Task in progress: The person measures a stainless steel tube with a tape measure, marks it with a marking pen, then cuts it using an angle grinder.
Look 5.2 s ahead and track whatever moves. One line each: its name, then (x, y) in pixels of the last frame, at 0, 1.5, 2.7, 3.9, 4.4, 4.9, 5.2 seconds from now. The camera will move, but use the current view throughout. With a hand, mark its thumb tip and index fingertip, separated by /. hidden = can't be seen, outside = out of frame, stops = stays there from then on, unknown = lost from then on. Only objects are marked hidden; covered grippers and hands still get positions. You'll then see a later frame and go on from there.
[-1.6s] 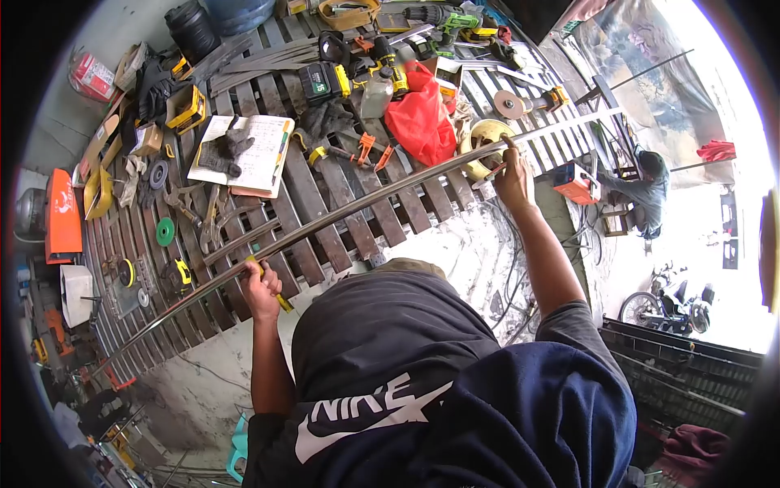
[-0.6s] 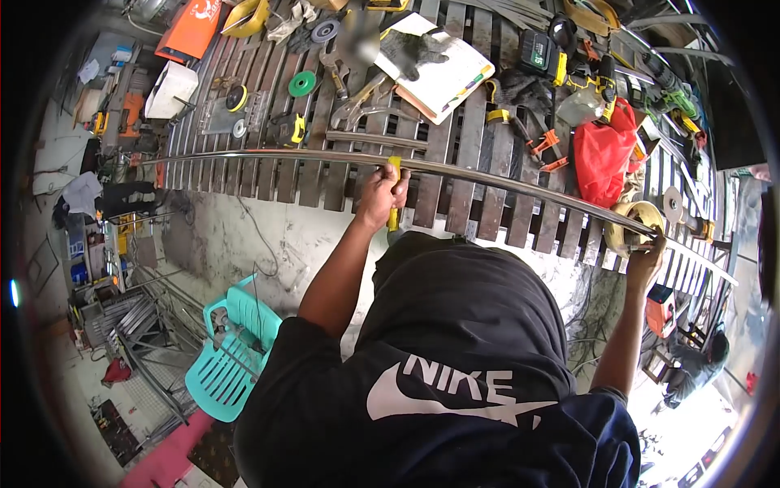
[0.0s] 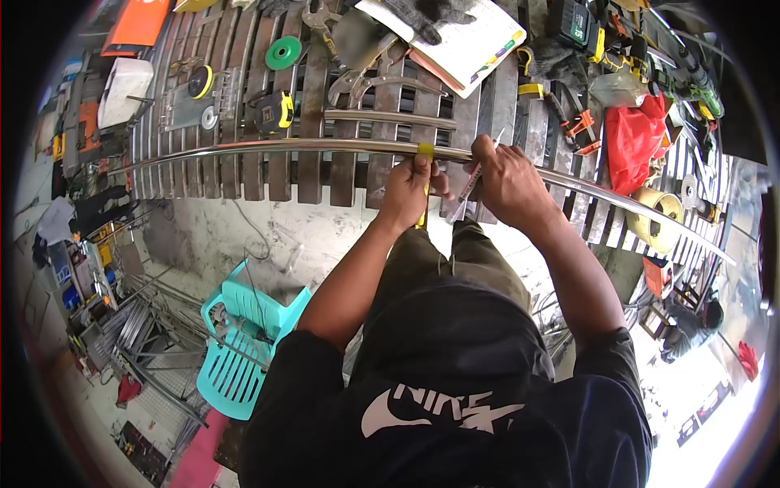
yellow measuring tape strip: (423, 181) (428, 165) stops
marking pen: (475, 177) (483, 195) (481, 198) (514, 193) (504, 191) (478, 185) (471, 193)
left hand: (425, 155)/(439, 169) (427, 163)/(439, 186) stops
right hand: (487, 165)/(484, 159) (472, 175)/(476, 158) (477, 178)/(476, 161) (489, 171)/(492, 155) (475, 173)/(475, 156) (455, 180)/(456, 166) (452, 185)/(452, 174)

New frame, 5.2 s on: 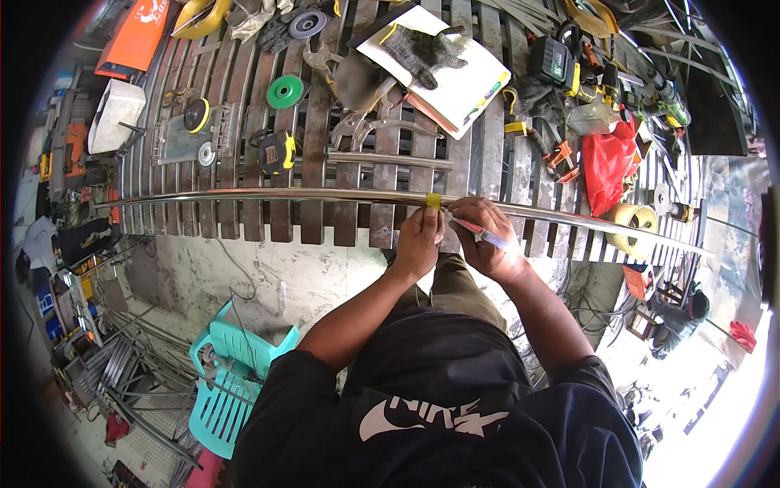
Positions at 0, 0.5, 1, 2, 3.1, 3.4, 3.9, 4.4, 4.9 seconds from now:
marking pen: (477, 229) (476, 231) (474, 234) (477, 213) (503, 181) (481, 144) (464, 147) stops
right hand: (458, 223)/(461, 214) (458, 226)/(458, 214) (456, 228)/(456, 214) (456, 216)/(459, 204) (470, 184)/(475, 177) (459, 160)/(470, 172) (449, 175)/(457, 181) (457, 184)/(458, 184) (445, 178)/(460, 180)

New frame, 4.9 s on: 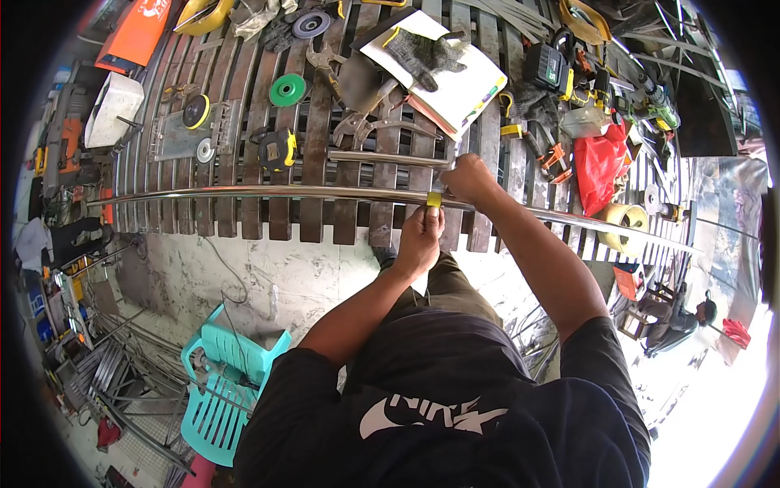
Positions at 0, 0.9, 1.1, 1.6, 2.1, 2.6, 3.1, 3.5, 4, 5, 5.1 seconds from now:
long stainless steel tube: (420, 198) (421, 200) (421, 200) (421, 200) (420, 200) (419, 200) (419, 200) (419, 199) (419, 199) (396, 198) (391, 194)
yellow measuring tape strip: (434, 205) (432, 206) (433, 206) (432, 206) (432, 206) (432, 205) (432, 206) (432, 205) (431, 205) (386, 171) (381, 175)
marking pen: (458, 151) (455, 161) (456, 160) (452, 159) (449, 156) (456, 148) (460, 147) (464, 145) (490, 139) (512, 182) (508, 181)
left hand: (436, 207)/(441, 224) (434, 209)/(441, 221) (434, 210)/(440, 219) (436, 211)/(441, 219) (435, 209)/(440, 221) (434, 209)/(441, 222) (434, 209)/(440, 223) (434, 208)/(440, 223) (434, 207)/(439, 223) (394, 211)/(393, 214) (387, 216)/(384, 219)
right hand: (444, 177)/(458, 180) (453, 188)/(456, 186) (451, 184)/(454, 184) (443, 173)/(457, 174) (444, 170)/(457, 154) (446, 168)/(465, 148) (449, 170)/(468, 147) (451, 173)/(469, 149) (466, 162)/(483, 148) (499, 214)/(499, 203) (499, 215)/(497, 205)

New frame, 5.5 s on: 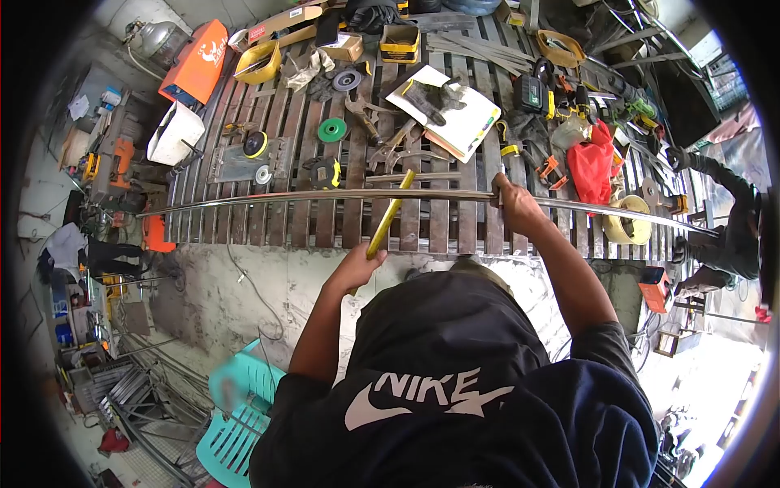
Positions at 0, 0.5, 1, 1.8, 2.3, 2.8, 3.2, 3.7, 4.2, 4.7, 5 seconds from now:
long stainless steel tube: (408, 194) (409, 205) (411, 202) (412, 212) (455, 224) (461, 226) (448, 235) (412, 233) (402, 215) stops
yellow measuring tape strip: (384, 227) (369, 249) (371, 256) (402, 152) (418, 152) stops
marking pen: (502, 174) (507, 186) (511, 186) (528, 184) (602, 185) (624, 169) (613, 187) (595, 215) (493, 185) (495, 142) (487, 160)
left hand: (386, 253)/(376, 253) (373, 269)/(362, 277) (375, 278)/(363, 284) (378, 160)/(379, 155) (470, 174)/(463, 159) (498, 212)/(498, 204) (484, 218)/(483, 213) (415, 204)/(413, 195) (437, 193)/(429, 181) (417, 195)/(420, 214) (381, 171)/(381, 185)
right hand: (508, 200)/(500, 189) (504, 215)/(500, 204) (504, 216)/(502, 207) (520, 209)/(524, 192) (587, 194)/(598, 184) (618, 178)/(621, 164) (615, 171)/(616, 158) (581, 220)/(589, 209) (478, 189)/(481, 164) (472, 150)/(474, 130) (461, 140)/(456, 143)

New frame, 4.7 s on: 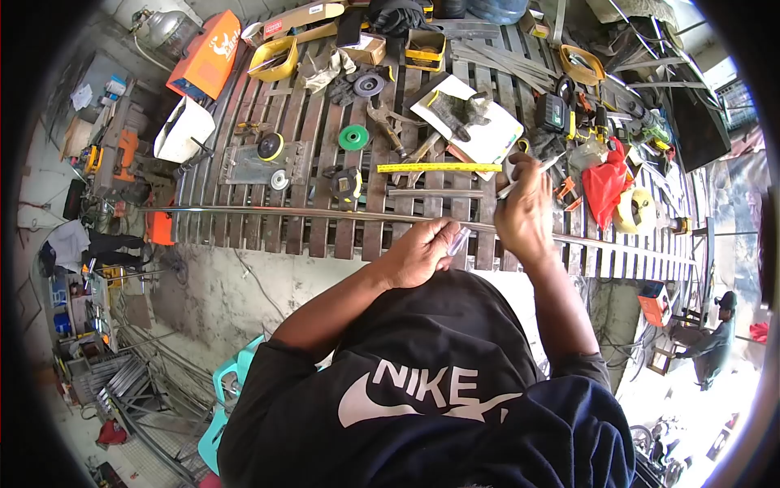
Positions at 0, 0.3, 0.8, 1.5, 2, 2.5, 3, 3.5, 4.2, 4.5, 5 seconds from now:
marking pen: (529, 177) (526, 201) (501, 197) (471, 192) (269, 164) (276, 167) stops
left hand: (453, 227)/(454, 244) (418, 200)/(416, 213) (414, 195)/(413, 196) (430, 208)/(430, 193) (260, 175)/(260, 173) (300, 188)/(296, 176) (391, 298)/(403, 295) (359, 343)/(356, 335) (351, 377)/(346, 372) (351, 369)/(345, 368) (349, 366)/(344, 365)
right hand: (509, 185)/(514, 167) (509, 186)/(500, 183) (498, 192)/(495, 191) (469, 181)/(470, 189) (470, 250)/(481, 240) (483, 317)/(491, 321) (504, 374)/(506, 387) (491, 385)/(492, 395) (497, 358)/(498, 364) (496, 356)/(502, 358) (498, 347)/(502, 351)

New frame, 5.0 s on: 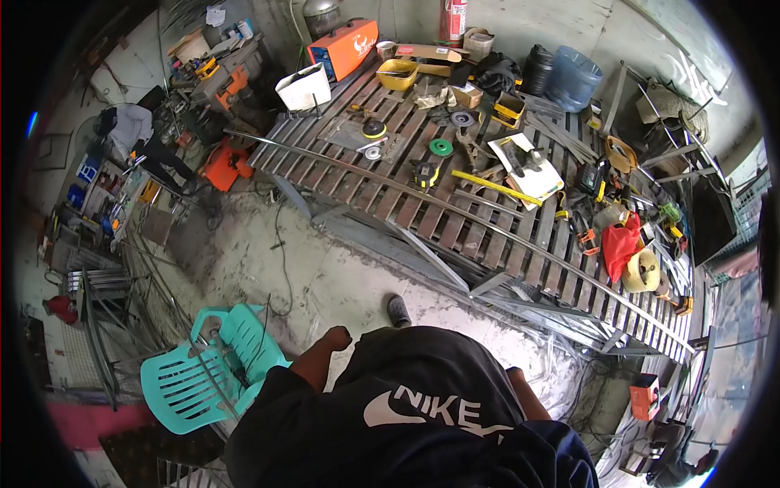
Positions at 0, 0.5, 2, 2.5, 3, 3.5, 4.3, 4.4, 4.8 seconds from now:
orange cordless angle grinder: (676, 300) (676, 300) (676, 300) (676, 300) (672, 296) (686, 298) (660, 326) (649, 316) (640, 337)
left hand: (351, 341)/(345, 340) (345, 344)/(339, 345) (411, 319)/(405, 317) (478, 294)/(474, 293) (481, 374)/(472, 375) (507, 361)/(497, 356) (589, 316)/(606, 277) (591, 336)/(617, 289) (592, 367)/(610, 336)
right hand: (496, 374)/(498, 379) (494, 381)/(500, 385) (527, 384)/(527, 393) (631, 354)/(641, 353) (670, 298)/(667, 290) (684, 299)/(687, 293) (664, 319)/(672, 308) (657, 307)/(667, 289) (688, 324)/(672, 290)

